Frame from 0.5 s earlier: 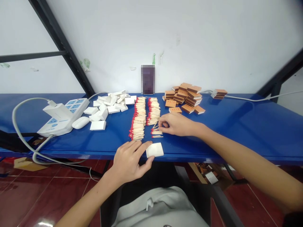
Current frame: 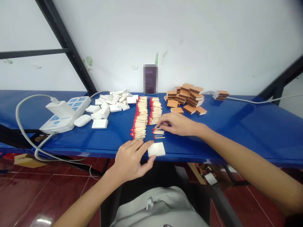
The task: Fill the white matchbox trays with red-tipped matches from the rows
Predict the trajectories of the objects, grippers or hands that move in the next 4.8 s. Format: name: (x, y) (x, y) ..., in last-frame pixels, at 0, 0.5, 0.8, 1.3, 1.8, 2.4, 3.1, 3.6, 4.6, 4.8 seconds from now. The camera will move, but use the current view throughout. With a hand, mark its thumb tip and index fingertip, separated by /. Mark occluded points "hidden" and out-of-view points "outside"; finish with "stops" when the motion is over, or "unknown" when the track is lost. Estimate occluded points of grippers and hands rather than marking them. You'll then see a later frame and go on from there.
small bunch of red-tipped matches: (159, 132) (159, 132) (159, 132) (159, 132) (159, 134) (158, 132) (159, 133) (152, 148) (157, 150) (154, 148)
right hand: (161, 127)/(159, 128) (159, 124)/(160, 126) (158, 124)/(158, 126) (160, 126)/(160, 130) (160, 137)/(162, 138) (165, 130)/(163, 132) (168, 134)/(165, 136) (158, 144)/(160, 149) (167, 137)/(169, 139) (170, 138)/(174, 140)

